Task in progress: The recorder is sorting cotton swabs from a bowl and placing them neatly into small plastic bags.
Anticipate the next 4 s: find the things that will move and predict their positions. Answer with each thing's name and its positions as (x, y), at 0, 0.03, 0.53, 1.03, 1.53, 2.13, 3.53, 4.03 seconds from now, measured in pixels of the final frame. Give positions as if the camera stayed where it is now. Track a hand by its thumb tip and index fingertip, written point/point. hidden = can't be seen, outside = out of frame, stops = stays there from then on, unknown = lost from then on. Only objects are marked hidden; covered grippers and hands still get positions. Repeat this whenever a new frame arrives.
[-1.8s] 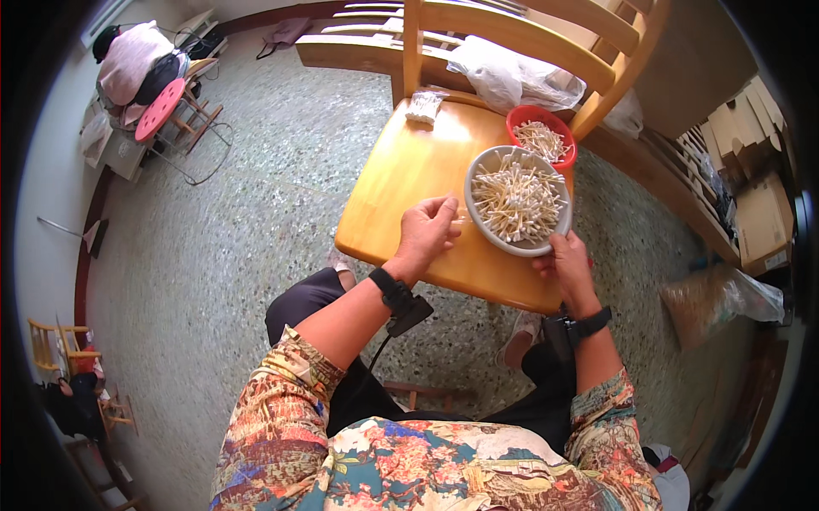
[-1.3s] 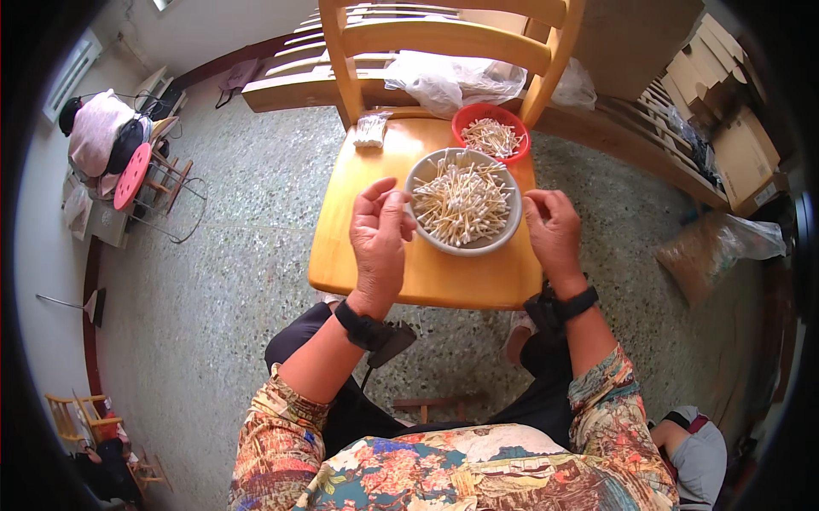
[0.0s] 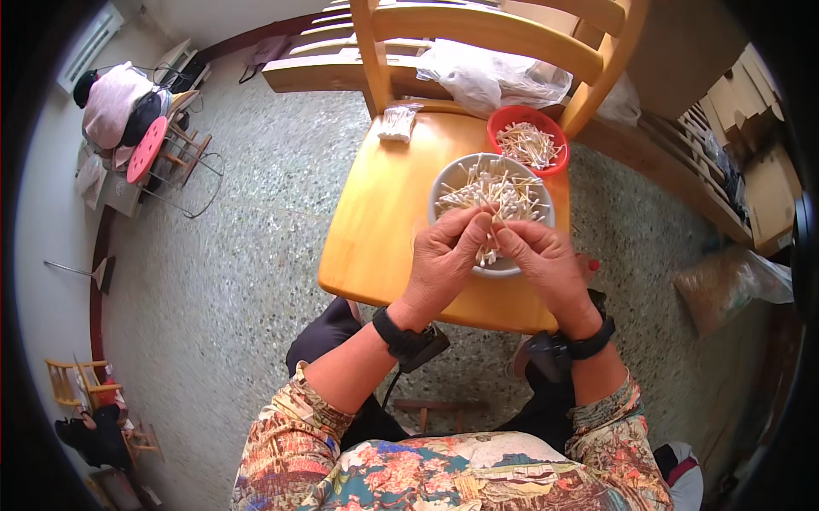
bunch of cotton swabs: (491, 227) (493, 227) (490, 244) (512, 243) (499, 245) (458, 213) (481, 230) (467, 231)
left hand: (486, 222)/(496, 210) (484, 223)/(493, 212) (491, 232)/(499, 222) (499, 258)/(504, 251) (493, 256)/(505, 244) (456, 215)/(467, 210) (489, 224)/(505, 216) (492, 236)/(498, 227)
right hand: (505, 232)/(494, 229) (501, 234)/(490, 231) (492, 262)/(489, 269) (514, 245)/(516, 234) (537, 223)/(536, 214) (510, 251)/(510, 234) (508, 247)/(495, 250) (523, 236)/(516, 231)

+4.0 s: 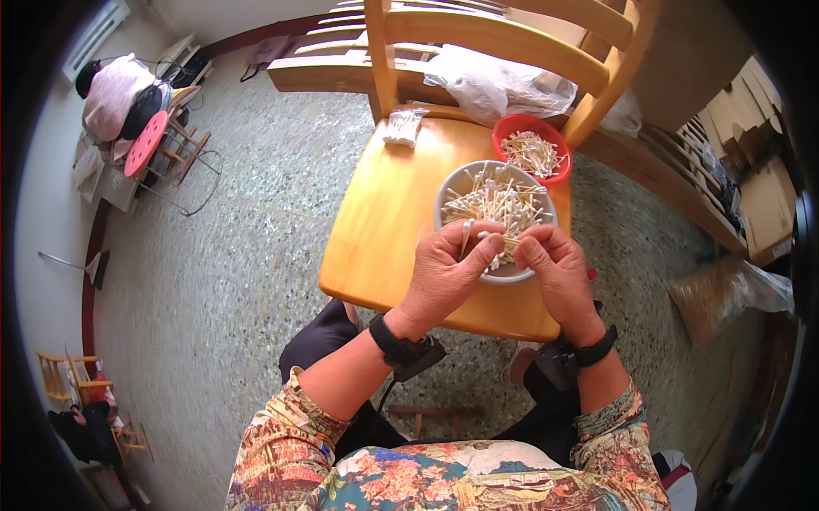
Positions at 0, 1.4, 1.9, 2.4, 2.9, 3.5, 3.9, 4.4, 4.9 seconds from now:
bunch of cotton swabs: (471, 238) (502, 274) (451, 226) (466, 227) (482, 237) (494, 258) (481, 252) (509, 276) (460, 231)
left hand: (496, 244)/(501, 234) (514, 281)/(521, 294) (464, 225)/(478, 228) (478, 225)/(491, 230) (507, 233)/(521, 223) (509, 259)/(518, 245) (508, 256)/(511, 247) (523, 274)/(524, 273) (472, 231)/(489, 239)
right hand: (525, 243)/(518, 239) (518, 268)/(517, 265) (519, 258)/(521, 247) (564, 238)/(566, 233) (527, 256)/(533, 252) (511, 265)/(510, 258) (541, 252)/(544, 237) (537, 260)/(537, 254) (550, 232)/(553, 219)

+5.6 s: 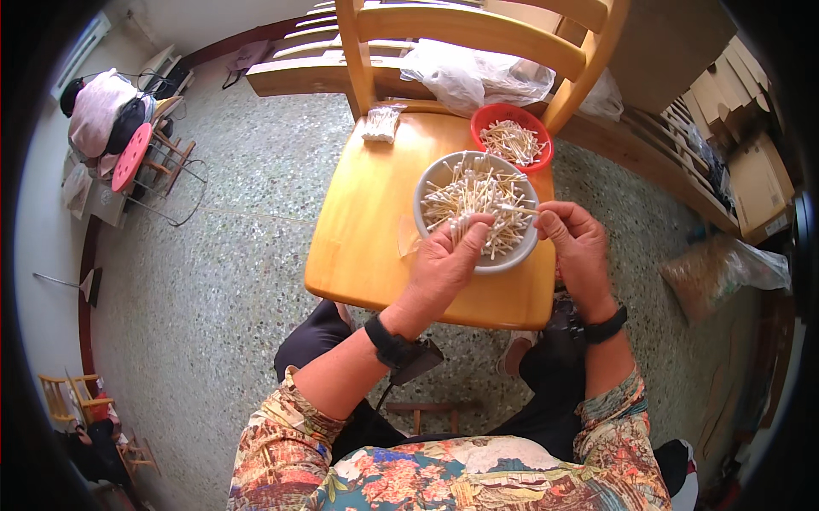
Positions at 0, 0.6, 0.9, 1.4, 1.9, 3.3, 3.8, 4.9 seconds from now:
bunch of cotton swabs: (461, 227) (471, 254) (467, 254) (470, 256) (488, 276) (462, 232) (458, 229) (472, 249)
left hand: (479, 226)/(494, 222) (493, 253)/(502, 237) (495, 252)/(499, 242) (503, 261)/(505, 255) (507, 270)/(519, 288) (488, 221)/(504, 213) (477, 223)/(492, 214) (497, 247)/(505, 235)
right hand: (544, 216)/(538, 210) (499, 254)/(491, 244) (503, 254)/(495, 244) (514, 248)/(515, 237) (513, 264)/(510, 261) (534, 224)/(534, 213) (496, 248)/(492, 239) (493, 260)/(492, 251)

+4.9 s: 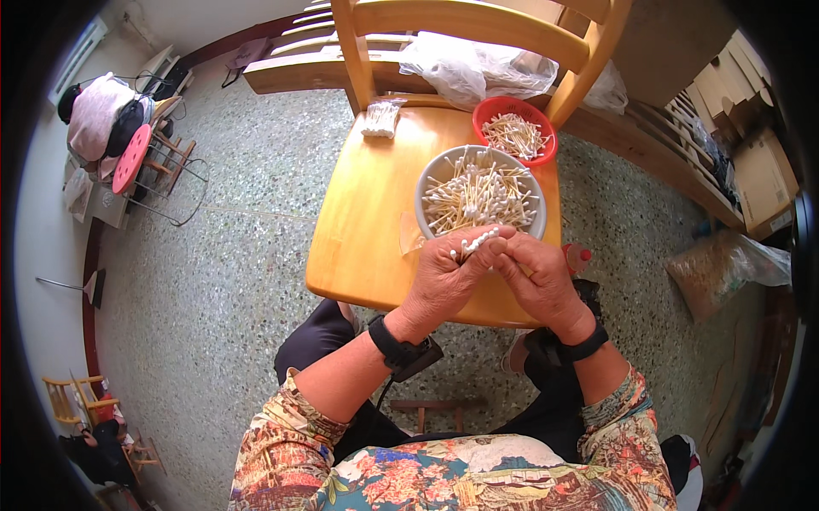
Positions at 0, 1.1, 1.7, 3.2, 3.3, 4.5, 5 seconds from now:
bunch of cotton swabs: (473, 247) (485, 258) (422, 210) (455, 222) (453, 222) (467, 245) (485, 263)
left hand: (499, 245)/(507, 231) (511, 261)/(515, 265) (438, 206)/(458, 207) (485, 215)/(498, 205) (483, 213)/(495, 203) (508, 250)/(510, 250) (509, 254)/(524, 267)
right hand: (495, 258)/(494, 249) (527, 242)/(524, 230) (521, 242)/(516, 231) (539, 223)/(528, 211) (535, 225)/(525, 212) (524, 232)/(522, 221) (525, 239)/(519, 232)

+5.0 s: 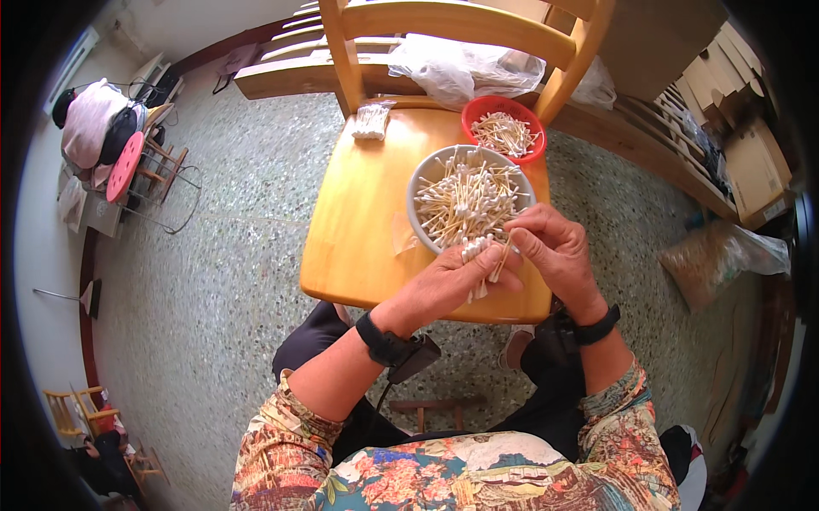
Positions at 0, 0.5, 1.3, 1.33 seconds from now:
bunch of cotton swabs: (477, 259) (419, 215) (442, 221) (447, 224)
left hand: (500, 250)/(516, 262) (437, 211)/(454, 207) (466, 215)/(479, 212) (473, 217)/(483, 213)
right hand: (516, 234)/(510, 228) (516, 237)/(514, 224) (542, 212)/(544, 202) (543, 212)/(545, 201)

